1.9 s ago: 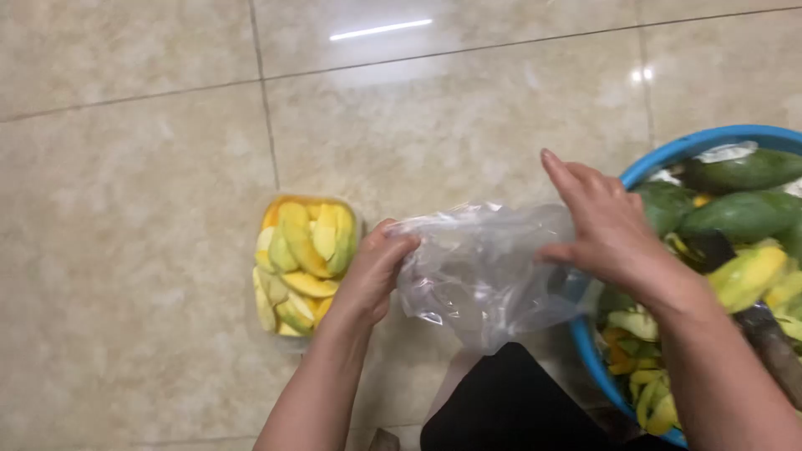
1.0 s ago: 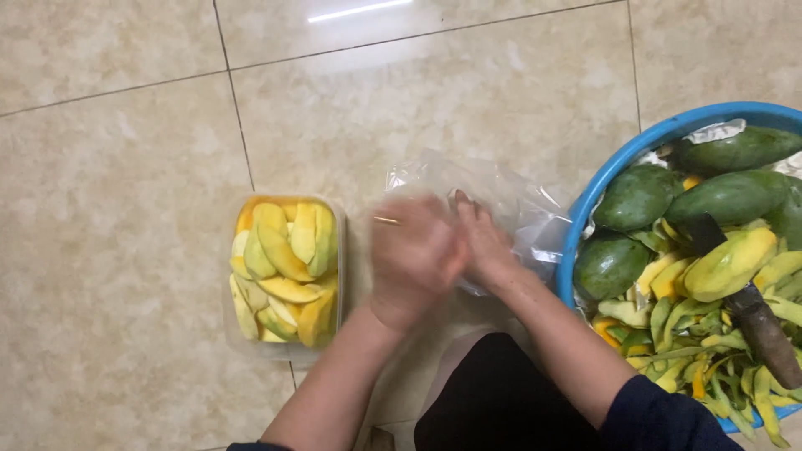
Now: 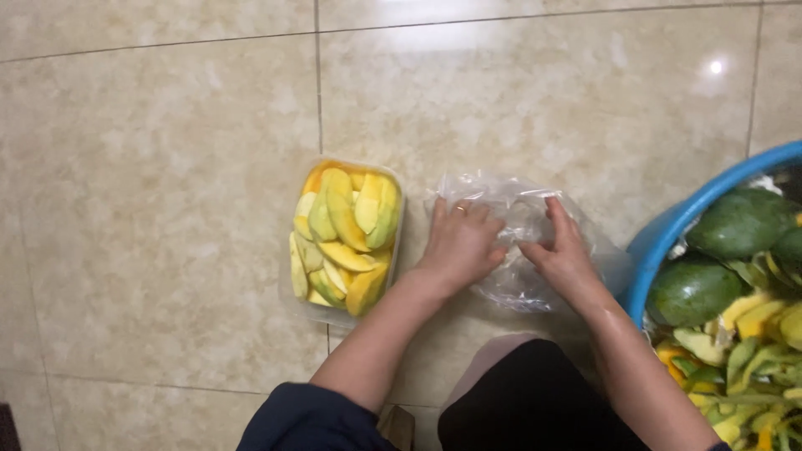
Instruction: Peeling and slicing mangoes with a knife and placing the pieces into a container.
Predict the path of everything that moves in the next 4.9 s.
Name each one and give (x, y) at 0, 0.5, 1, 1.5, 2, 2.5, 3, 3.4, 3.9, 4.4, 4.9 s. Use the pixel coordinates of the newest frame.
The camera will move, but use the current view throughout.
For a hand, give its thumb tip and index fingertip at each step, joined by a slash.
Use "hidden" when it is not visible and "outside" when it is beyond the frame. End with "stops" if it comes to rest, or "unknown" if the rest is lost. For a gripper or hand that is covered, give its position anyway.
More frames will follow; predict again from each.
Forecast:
clear plastic bag: (520, 244) (501, 239) (513, 229) (493, 232) (493, 236) (500, 238) (507, 239) (511, 244) (510, 249) (541, 255) (541, 255)
narrow curved mango slice: (343, 215) (343, 215) (343, 215) (342, 208) (442, 261) (484, 244) (485, 218) (486, 228) stops
left hand: (502, 254)/(498, 230) (377, 173)/(380, 151) (338, 225)/(318, 198) (340, 219)/(330, 177) (429, 259)/(427, 203) (470, 235)/(487, 209) (485, 242)/(467, 240) (488, 198)/(478, 158) (457, 174)/(449, 181) (446, 173)/(446, 165) (483, 196)/(501, 199)
right hand: (518, 249)/(547, 200) (522, 238)/(560, 193) (520, 238)/(560, 196) (505, 240)/(536, 198) (505, 241)/(530, 204) (532, 222)/(539, 205) (509, 254)/(518, 238) (515, 301)/(519, 261) (523, 293)/(514, 255) (556, 305)/(563, 265) outside

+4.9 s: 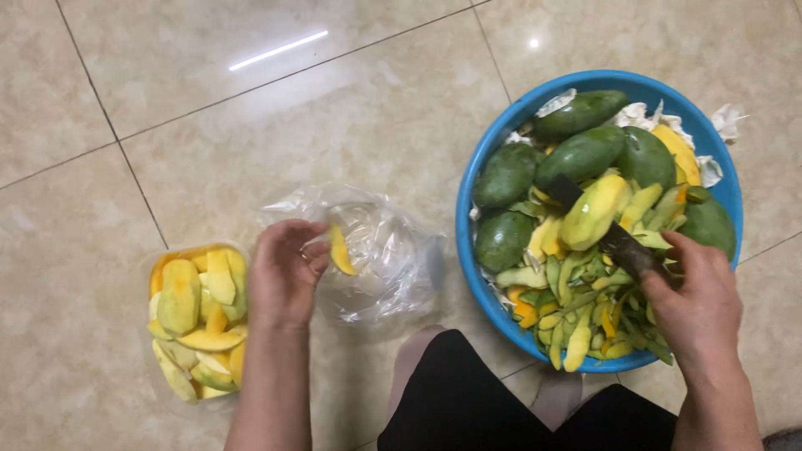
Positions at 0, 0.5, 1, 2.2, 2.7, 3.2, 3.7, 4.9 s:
dark knife with wooden handle: (614, 238) (599, 262) (587, 261) (582, 281) (583, 287) (578, 286) (577, 281) (588, 265)
peeled yellow mango: (594, 210) (573, 211) (551, 234) (551, 278) (557, 288) (550, 306) (540, 312) (542, 291)
broad oval mango slice: hidden hidden hidden hidden hidden (582, 307) (577, 314) (565, 291)
left hand: (283, 227)/(301, 223) (581, 241)/(572, 181) (559, 240)/(546, 220) (589, 300)/(572, 229) (596, 311)/(581, 240) (581, 328)/(578, 269) (567, 326)/(586, 291) (547, 287)/(572, 277)
right hand: (649, 277)/(669, 237) (612, 307)/(612, 246) (581, 291)/(591, 236) (576, 330)/(596, 249) (567, 329)/(595, 242) (563, 328)/(591, 247) (559, 327)/(579, 261) (573, 295)/(587, 254)

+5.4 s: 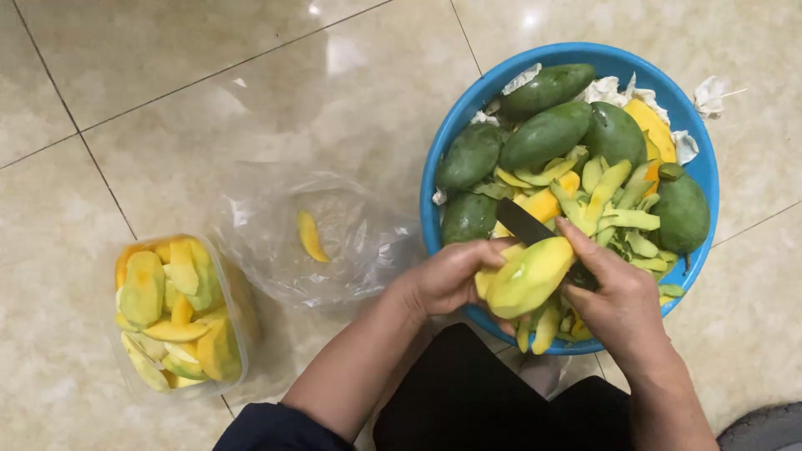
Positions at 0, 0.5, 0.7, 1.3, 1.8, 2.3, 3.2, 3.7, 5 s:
dark knife with wooden handle: (561, 257) (563, 242) (666, 236) (647, 282) (488, 305) (488, 290) (492, 293) (492, 281) (485, 273)
peeled yellow mango: (520, 276) (517, 275) (414, 252) (312, 221) (420, 193) (437, 191) (435, 196) (451, 203) (461, 245)
broad oval mango slice: (531, 277) (525, 276) (422, 253) (351, 233) (346, 239) stops
left hand: (498, 262)/(530, 266) (515, 272)/(534, 255) (409, 265)/(422, 214) (289, 219)/(304, 193) (390, 163)/(427, 135) (397, 153)/(429, 135) (407, 160)/(421, 144) (426, 174)/(443, 152) (449, 194)/(479, 192)
right hand: (569, 295)/(563, 224) (584, 278)/(568, 216) (633, 255)/(726, 178) (639, 251)/(676, 182) (489, 335)/(499, 237) (476, 313)/(490, 239) (481, 310)/(487, 245) (483, 301)/(491, 236) (470, 300)/(478, 223)

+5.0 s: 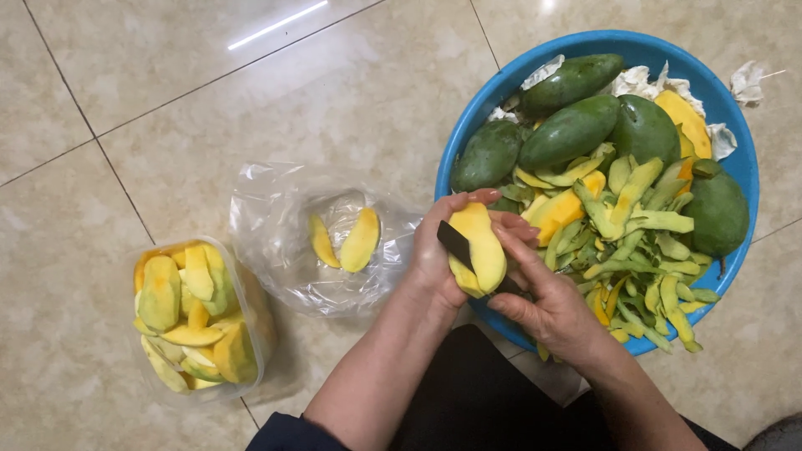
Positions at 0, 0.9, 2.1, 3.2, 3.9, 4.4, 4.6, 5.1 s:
dark knife with wooden handle: (501, 278) (502, 278) (514, 276) (533, 260) (631, 243) (627, 247) stops
peeled yellow mango: (476, 248) (489, 278) (490, 287) (498, 277) (363, 250) (303, 244) (292, 241) (283, 242)
thin yellow mango slice: hidden (510, 276) (528, 278) (521, 269) (397, 252) (330, 243) (320, 238) (315, 226)
left hand: (462, 196)/(494, 193) (483, 205)/(529, 217) (490, 290)/(512, 238) (510, 302)/(519, 284) (360, 242)/(374, 228) (310, 239)/(304, 228) (292, 241)/(289, 228) (260, 240)/(264, 221)
right hand: (485, 306)/(493, 226) (488, 303)/(502, 218) (517, 313)/(521, 227) (519, 288)/(547, 226) (588, 256)/(633, 189) (588, 259)/(623, 203) (588, 258)/(623, 204) (586, 259)/(618, 215)

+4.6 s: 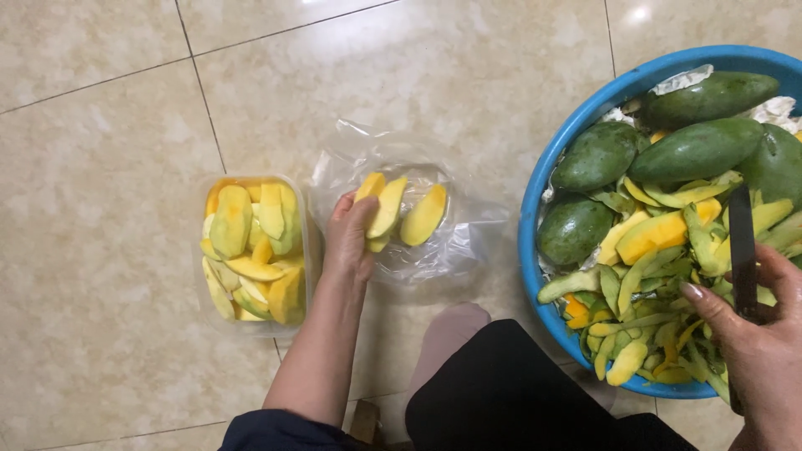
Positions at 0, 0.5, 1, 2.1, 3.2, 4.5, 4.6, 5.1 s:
dark knife with wooden handle: (746, 294) (740, 297) outside outside outside (697, 308) (698, 317) (678, 328)
peeled yellow mango: (370, 203) (363, 201) (514, 221) (783, 287) stops
thin yellow mango slice: (387, 207) (387, 194) (426, 169) stops
green unpeeled mango: outside outside outside outside outside (684, 278) (678, 269) (680, 266)
left hand: (371, 203)/(368, 189) (344, 194)/(348, 176) (498, 226)/(502, 187) (727, 197)/(783, 170) outside (640, 308)/(694, 245) (629, 305)/(692, 238) (634, 309)/(681, 239)
right hand: (691, 296)/(752, 248) (687, 296)/(738, 259) (796, 327)/outside outside outside (688, 348)/(687, 268) (706, 360)/(692, 269) (656, 352)/(685, 267)

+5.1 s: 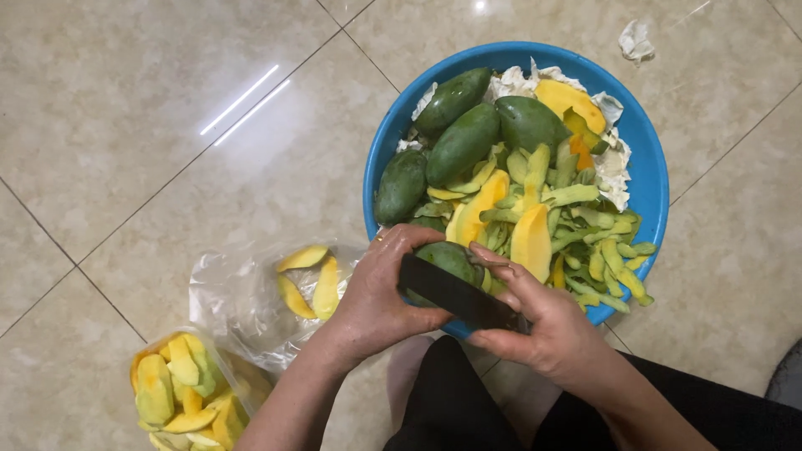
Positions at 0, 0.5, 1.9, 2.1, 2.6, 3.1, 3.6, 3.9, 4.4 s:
dark knife with wooden handle: (489, 312) (473, 292) (555, 269) (565, 275) (521, 309) (521, 308) (517, 234) (538, 304) (523, 296)
green unpeeled mango: (441, 272) (433, 277) (529, 231) (536, 236) (497, 244) (471, 246) (502, 282) (470, 253) (467, 249)
left hand: (443, 317)/(441, 245) (445, 310)/(428, 243) (330, 183)/(260, 123) (185, 86)/(136, 57) (459, 216)/(497, 217) (438, 217)/(465, 214) (479, 233)/(483, 231) (437, 221)/(462, 220) (435, 220)/(458, 216)
right hand: (479, 343)/(474, 257) (459, 320)/(460, 258) (560, 307)/(560, 247) (566, 309)/(569, 250) (521, 342)/(524, 276) (516, 338)/(526, 258) (531, 251)/(527, 218) (558, 348)/(530, 255) (510, 323)/(518, 250)

